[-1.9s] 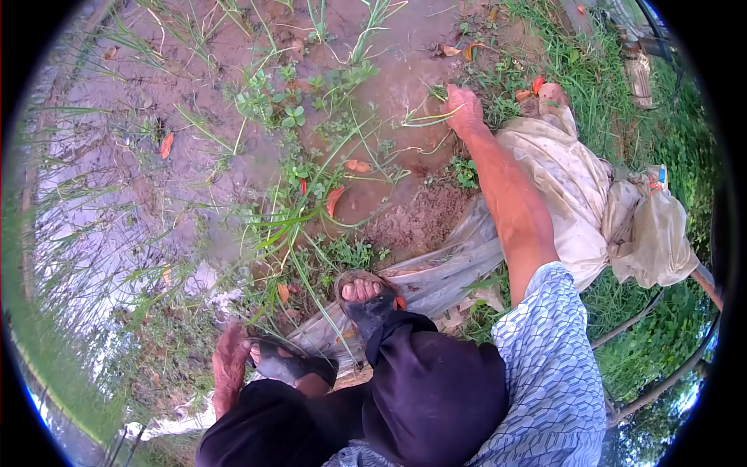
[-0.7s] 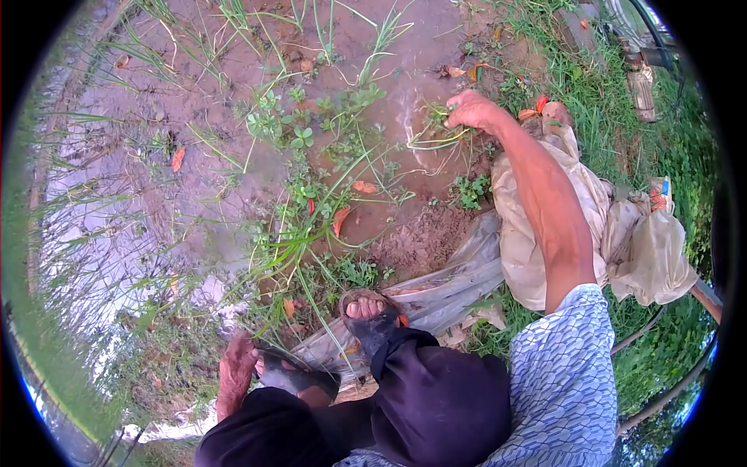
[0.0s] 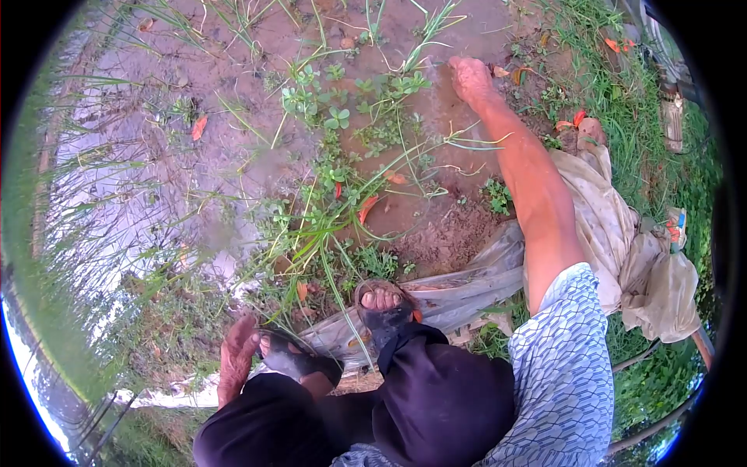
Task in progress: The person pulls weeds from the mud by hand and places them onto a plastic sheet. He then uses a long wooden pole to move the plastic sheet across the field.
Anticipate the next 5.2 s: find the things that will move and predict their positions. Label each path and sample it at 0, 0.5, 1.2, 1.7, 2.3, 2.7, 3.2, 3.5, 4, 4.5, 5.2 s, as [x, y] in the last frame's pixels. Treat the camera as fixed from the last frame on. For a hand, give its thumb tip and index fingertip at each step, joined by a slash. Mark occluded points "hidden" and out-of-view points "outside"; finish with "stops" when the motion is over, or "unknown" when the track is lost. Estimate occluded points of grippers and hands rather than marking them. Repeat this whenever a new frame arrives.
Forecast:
left hand: [258, 336]/[248, 319] [258, 333]/[249, 314] [255, 332]/[246, 315] [250, 338]/[243, 323] [247, 338]/[241, 325] [246, 338]/[239, 325] [245, 341]/[239, 327] [242, 341]/[238, 328] [242, 343]/[236, 329] [243, 336]/[239, 322] [242, 333]/[237, 317]
right hand: [454, 72]/[453, 67] [455, 70]/[452, 64] [440, 60]/[436, 52] [423, 43]/[427, 35] [426, 47]/[421, 42] [426, 35]/[418, 29] [424, 49]/[423, 45] [380, 43]/[381, 35] [387, 40]/[388, 32] [422, 94]/[419, 87] [403, 102]/[399, 93]

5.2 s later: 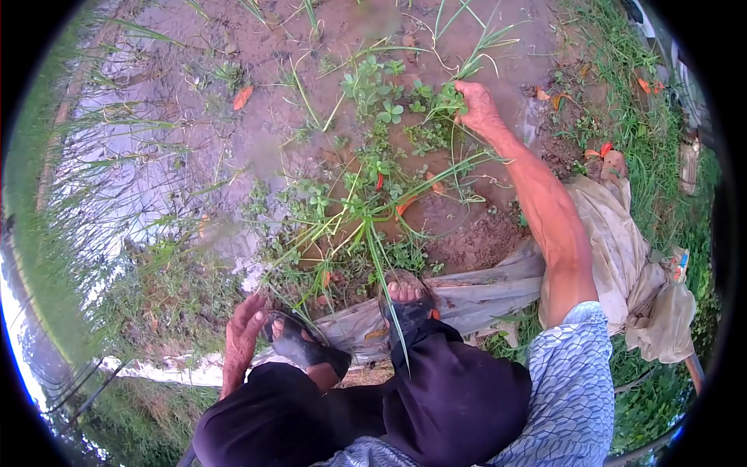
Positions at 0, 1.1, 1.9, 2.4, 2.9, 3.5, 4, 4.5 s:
broad-leaved weed bunch: [446, 103] [410, 102] [407, 100] [437, 83] [429, 66] hidden hidden hidden
left hand: [262, 314]/[255, 298] [267, 312]/[260, 294] [269, 316]/[264, 300] [264, 316]/[259, 302] [269, 307]/[264, 289] [280, 305]/[276, 284] [272, 315]/[268, 297] [271, 313]/[266, 295]
right hand: [454, 108]/[452, 98] [427, 123]/[428, 110] [431, 107]/[428, 100] [435, 102]/[436, 100] [437, 101]/[438, 95] [529, 105]/[526, 96] [467, 146]/[466, 145] [450, 131]/[441, 120]

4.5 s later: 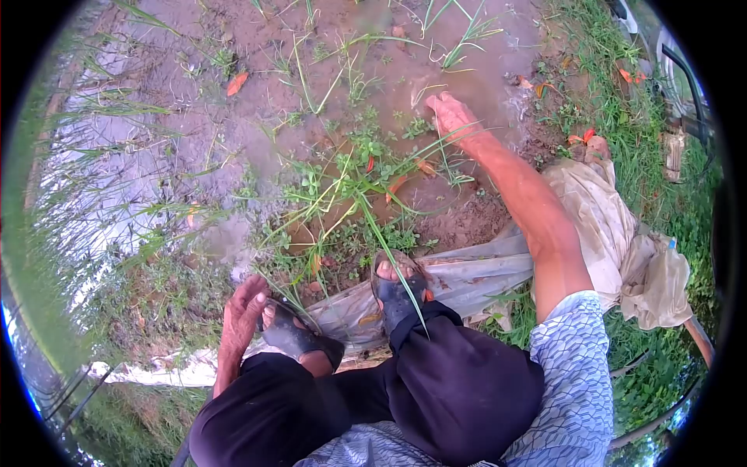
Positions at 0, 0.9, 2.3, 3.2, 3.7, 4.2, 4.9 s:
long-bladed grass weed clump: [360, 194] [360, 194] [360, 194] [360, 194] [360, 194] [366, 191] [380, 195]
left hand: [263, 295]/[258, 279] [265, 298]/[260, 282] [268, 295]/[263, 279] [267, 296]/[261, 279] [267, 296]/[259, 278] [273, 306]/[269, 288] [279, 311]/[280, 299]
right hand: [438, 115]/[429, 105] [428, 139]/[428, 127] [462, 139]/[462, 133] [443, 166]/[440, 161] [399, 179]/[392, 162] [384, 191]/[378, 177] [380, 193]/[386, 193]

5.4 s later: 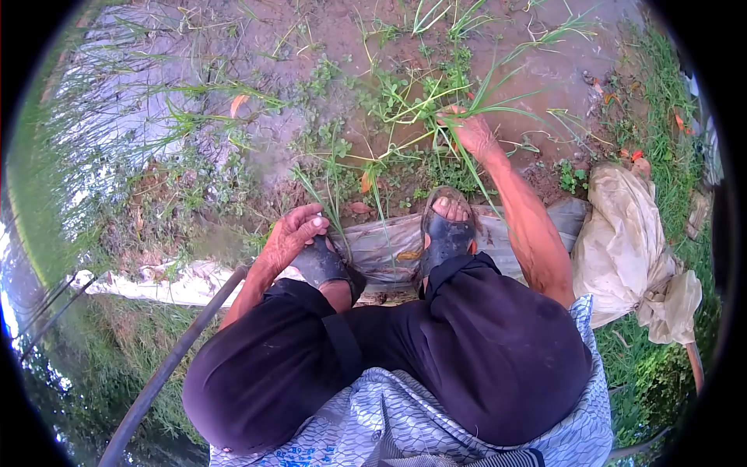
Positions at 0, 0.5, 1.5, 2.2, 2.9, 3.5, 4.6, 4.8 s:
long-bladed grass weed clump: [461, 113] [433, 90] [437, 66] [453, 72] [503, 94] [407, 84] [439, 66] [448, 73]
right hand: [442, 118]/[444, 117] [433, 111]/[442, 104] [429, 95]/[456, 105] [463, 114]/[469, 90] [472, 100]/[473, 96] [437, 92]/[431, 81] [462, 83]/[459, 75] [462, 92]/[459, 89]

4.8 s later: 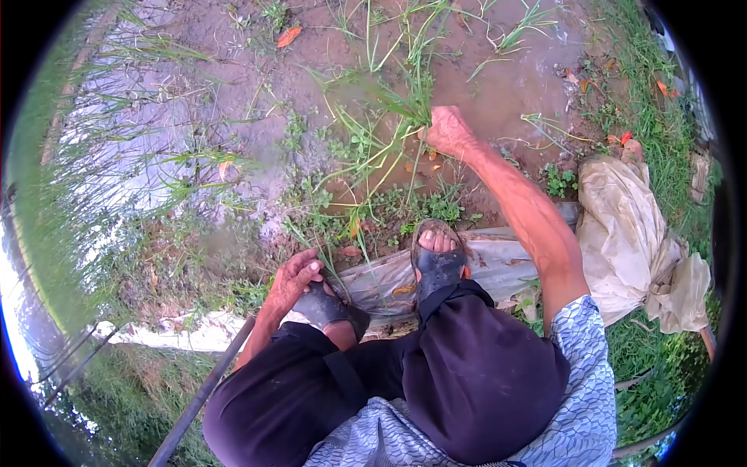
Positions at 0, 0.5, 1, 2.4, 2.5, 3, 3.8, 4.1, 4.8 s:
long-bladed grass weed clump: [411, 107] [394, 86] [378, 78] [398, 48] [414, 46] [490, 4] [418, 4] [379, 43] [399, 20]
left hand: [317, 263]/[315, 254] [315, 263]/[314, 252] [314, 262]/[313, 252] [313, 263]/[312, 255] [312, 263]/[311, 254] [298, 274]/[298, 263] [301, 276]/[301, 265] stops
right hand: [429, 121]/[426, 120] [422, 91]/[415, 84] [401, 85]/[394, 75] [419, 56]/[414, 44] [422, 59]/[421, 51] outside [409, 24]/[413, 23] [398, 45]/[389, 36] [429, 21]/[430, 19]

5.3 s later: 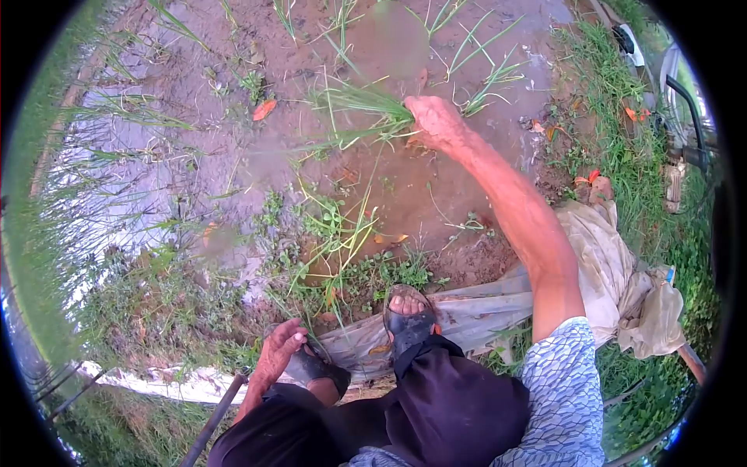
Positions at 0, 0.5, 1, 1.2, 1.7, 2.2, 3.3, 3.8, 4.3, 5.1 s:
thin green seedling: hidden [397, 122] [397, 122] [397, 122] [396, 126] [386, 130] [383, 122] [437, 111] [394, 118] [494, 101]
right hand: [416, 119]/[414, 111] [587, 122]/[585, 118] [418, 127]/[415, 120] [414, 128]/[410, 123] [406, 133]/[404, 129] [395, 137]/[388, 127] [381, 134]/[385, 134] [438, 111]/[436, 110] [395, 125]/[404, 132] [454, 90]/[458, 90]

